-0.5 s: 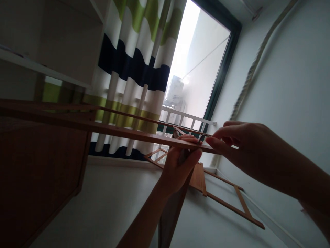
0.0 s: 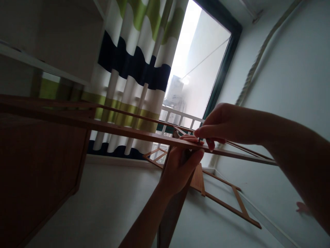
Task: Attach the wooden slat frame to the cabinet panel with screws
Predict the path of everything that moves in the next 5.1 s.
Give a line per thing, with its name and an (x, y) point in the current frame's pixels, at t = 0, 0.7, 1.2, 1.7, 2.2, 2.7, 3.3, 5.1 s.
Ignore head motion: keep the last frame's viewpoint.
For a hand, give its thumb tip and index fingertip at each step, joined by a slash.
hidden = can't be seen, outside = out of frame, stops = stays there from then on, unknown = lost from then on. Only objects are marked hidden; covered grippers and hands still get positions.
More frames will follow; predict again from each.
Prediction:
small metal hex key: (199, 138) (200, 135) (208, 137) (198, 136) (200, 135) (197, 136) (200, 137) hidden
left hand: (200, 152)/(201, 145) (200, 152)/(202, 145) (200, 152)/(201, 143) (200, 152)/(201, 144) (199, 153)/(202, 145) (199, 152)/(200, 144) (200, 152)/(202, 145) (205, 159)/(208, 147)
right hand: (194, 135)/(206, 148) (192, 125)/(196, 137) (209, 125)/(221, 144) (193, 112)/(193, 140) (204, 113)/(204, 136) (195, 111)/(193, 142) (207, 116)/(203, 139) unknown

